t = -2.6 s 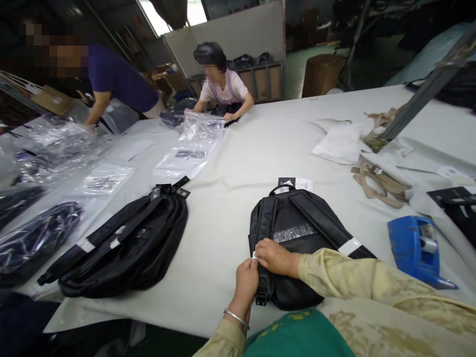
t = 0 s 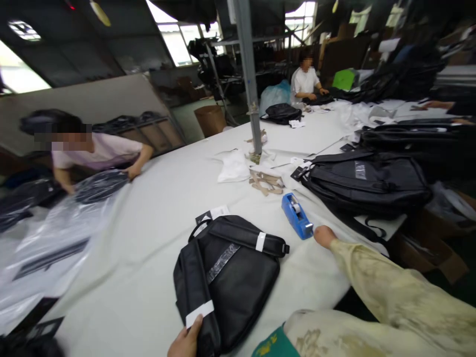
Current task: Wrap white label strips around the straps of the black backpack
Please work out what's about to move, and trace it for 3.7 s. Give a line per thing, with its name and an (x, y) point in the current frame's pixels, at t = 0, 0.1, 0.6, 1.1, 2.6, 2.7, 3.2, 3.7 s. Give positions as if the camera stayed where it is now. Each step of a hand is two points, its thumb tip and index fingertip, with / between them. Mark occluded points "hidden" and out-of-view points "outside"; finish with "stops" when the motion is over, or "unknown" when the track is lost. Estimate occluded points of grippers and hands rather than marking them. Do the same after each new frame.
white label strip: hidden (198, 313) (191, 322) (191, 325) (194, 313) (196, 312) (194, 309) (201, 307)
right hand: (309, 236)/(313, 241) (298, 244)/(300, 249) (203, 313)/(208, 316) (204, 317)/(214, 318) (202, 307)/(211, 304) (203, 306)/(211, 306) (199, 297)/(194, 309) (266, 247)/(272, 242)

